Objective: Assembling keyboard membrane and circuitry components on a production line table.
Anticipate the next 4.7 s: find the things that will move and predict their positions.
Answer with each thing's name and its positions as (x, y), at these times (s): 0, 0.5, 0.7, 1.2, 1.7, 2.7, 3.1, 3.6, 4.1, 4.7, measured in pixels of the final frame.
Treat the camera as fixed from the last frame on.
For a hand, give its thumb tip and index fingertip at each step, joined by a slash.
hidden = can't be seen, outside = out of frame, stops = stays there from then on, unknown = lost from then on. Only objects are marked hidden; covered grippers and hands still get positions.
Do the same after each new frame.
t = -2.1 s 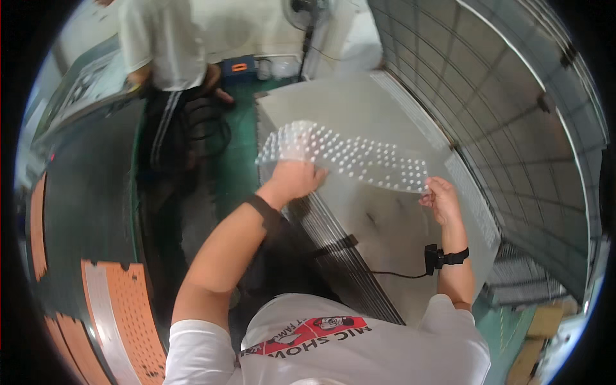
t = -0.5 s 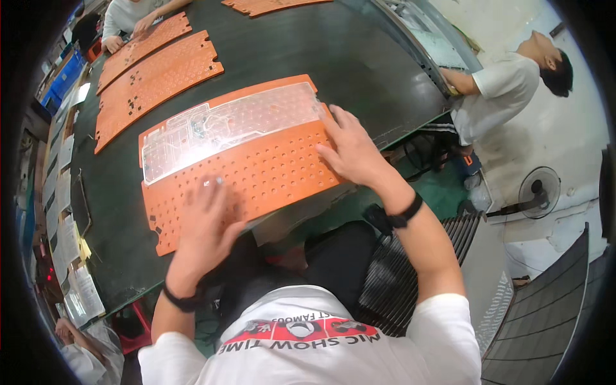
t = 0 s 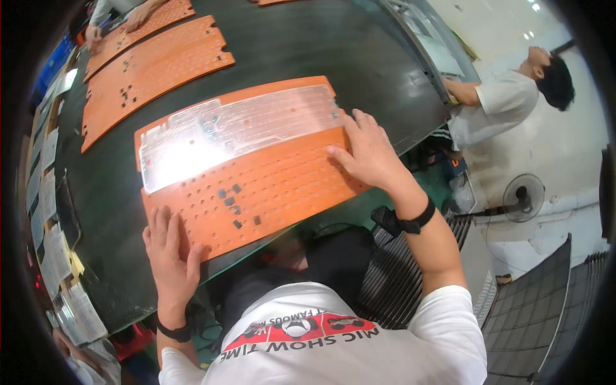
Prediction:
clear keyboard membrane sheet: (236, 132) (251, 117) (254, 114) (383, 37) (499, 183) (422, 331) (415, 363) (424, 363) hidden hidden
orange perforated jig board: (245, 166) (255, 157) (253, 157) (256, 163) (256, 163) (256, 163) (256, 163) (256, 163) (256, 163) (253, 152)
left hand: (193, 244)/(174, 216) (203, 238)/(189, 225) (203, 241)/(191, 230) (375, 228)/(371, 200) (469, 216)/(471, 182) (417, 317)/(425, 308) (411, 299)/(432, 291) (402, 285)/(424, 275) (396, 261)/(418, 244) (170, 247)/(145, 226)
right hand: (334, 146)/(342, 116) (150, 173)/(162, 159) (157, 147)/(170, 140) outside (566, 231)/(561, 234) outside outside outside (494, 310)/(487, 309) (274, 233)/(271, 205)

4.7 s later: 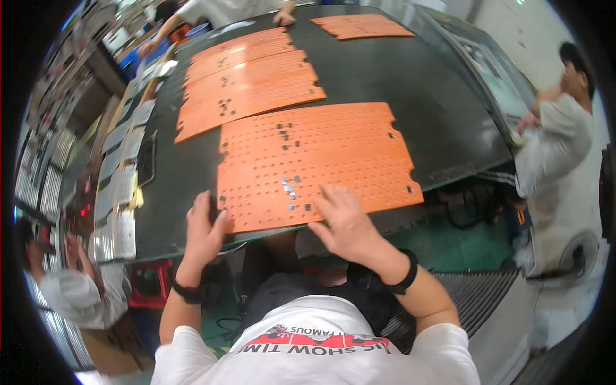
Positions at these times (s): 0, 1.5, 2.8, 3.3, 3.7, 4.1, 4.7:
orange perforated jig board: (318, 164) (440, 122) stops
orange perforated jig board: (248, 93) (274, 156) stops
clear keyboard membrane sheet: hidden (110, 238) (282, 91) (270, 182) (275, 183) (284, 183) (281, 182)
left hand: (224, 217)/(210, 194) (207, 227)/(195, 208) (39, 147)/(45, 118) (193, 212)/(193, 214) (199, 211)/(198, 211) (224, 217)/(207, 194) (227, 221)/(207, 197)
right hand: (315, 226)/(318, 201) (378, 188)/(392, 150) (387, 168)/(373, 161) (394, 136)/(389, 135) (387, 142)/(384, 142) (379, 146)/(381, 148) (373, 155)/(375, 149)

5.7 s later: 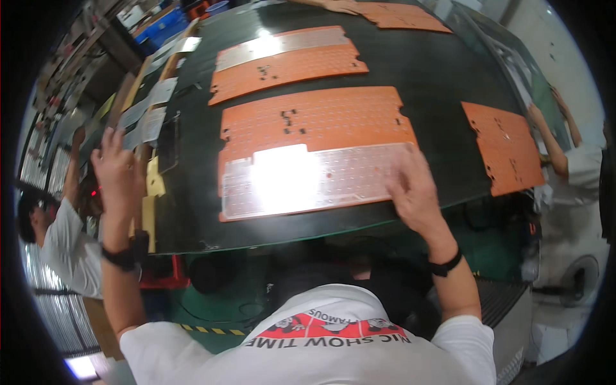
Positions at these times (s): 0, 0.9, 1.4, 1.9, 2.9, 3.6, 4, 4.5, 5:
clear keyboard membrane sheet: (142, 130) (316, 105) (317, 120) (316, 122) (350, 132) stops
left hand: (129, 159)/(129, 156) (213, 124)/(217, 131) (231, 138)/(232, 146) (266, 154)/(248, 129) (262, 157)/(248, 129) (354, 181)/(344, 136) (403, 158)/(390, 121) (346, 145)/(336, 109) (300, 137)/(285, 107)
right hand: (388, 183)/(398, 154) (433, 99)/(424, 104) (414, 109)/(412, 112) (407, 117)/(408, 120) (376, 137)/(384, 110) (346, 150)/(349, 119) (405, 137)/(426, 112) (405, 137)/(428, 111) (385, 137)/(402, 115)

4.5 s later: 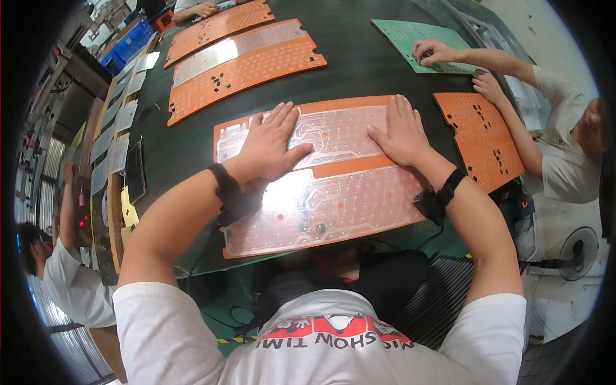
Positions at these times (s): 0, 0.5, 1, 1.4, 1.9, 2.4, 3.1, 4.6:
clear keyboard membrane sheet: (322, 207) (322, 207) (322, 207) (322, 207) (322, 207) (322, 207) (430, 130) (487, 346)
left hand: (307, 148)/(293, 110) (258, 146)/(240, 115) (289, 199)/(278, 155) (363, 214)/(339, 166) (305, 218)/(274, 172) (208, 210)/(191, 195) (385, 290)/(386, 263) (437, 293)/(458, 280)
right hand: (373, 129)/(396, 98) (348, 134)/(367, 106) (372, 162)/(387, 136) (387, 190)/(415, 155) (394, 192)/(420, 154) (272, 210)/(290, 192) (478, 79)/(483, 90) (454, 384)/(452, 382)

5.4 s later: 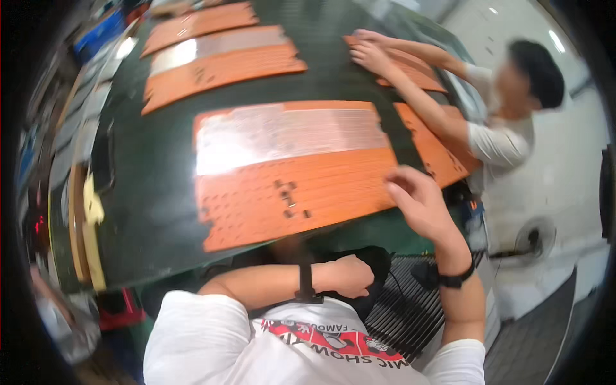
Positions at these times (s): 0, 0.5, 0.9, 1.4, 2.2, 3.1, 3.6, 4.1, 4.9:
orange perforated jig board: (294, 168) (294, 168) (294, 168) (294, 168) (294, 168) (294, 168) (294, 168) (303, 171) (415, 146)
clear keyboard membrane sheet: (289, 135) (282, 130) (362, 76) (518, 150) outside hidden hidden hidden hidden
left hand: (363, 294)/(359, 282) (354, 296)/(342, 287) (394, 275)/(391, 264) (481, 227)/(478, 203) (393, 374)/(405, 367) (408, 338)/(435, 324) (245, 220)/(241, 179) (215, 217)/(194, 185) (375, 214)/(369, 181)
right hand: (392, 189)/(391, 184) (206, 153)/(225, 147) (401, 32)/(406, 37) (589, 179)/(586, 188) outside (471, 359)/(471, 359) (389, 189)/(398, 182) (384, 198)/(385, 196) (400, 191)/(383, 199)

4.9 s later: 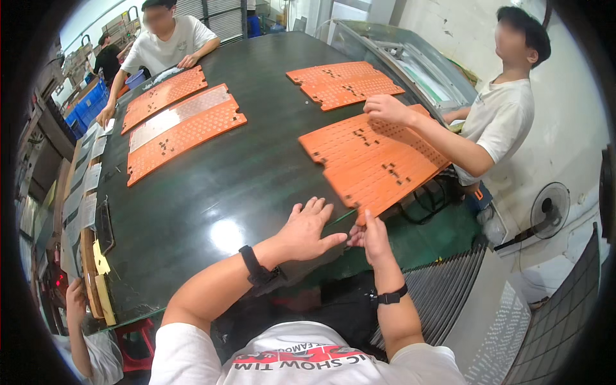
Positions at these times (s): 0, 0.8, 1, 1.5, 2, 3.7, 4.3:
orange perforated jig board: (375, 159) (392, 144) stops
orange perforated jig board: (183, 130) (180, 129) (183, 134) (201, 199) (211, 196) (200, 200) (200, 200)
clear keyboard membrane sheet: (81, 219) (81, 219) (81, 219) (81, 219) (82, 258) (218, 113) (211, 218)
left hand: (337, 239)/(328, 207) (149, 187)/(127, 174) (146, 191)/(135, 179) (168, 274)/(145, 254) (106, 253)/(99, 251) unknown
right hand: (369, 209)/(354, 220) (240, 127)/(259, 106) (238, 142)/(253, 114) (293, 210)/(298, 171) (296, 206)/(307, 172) (281, 190)/(263, 192) (315, 165)/(313, 167)

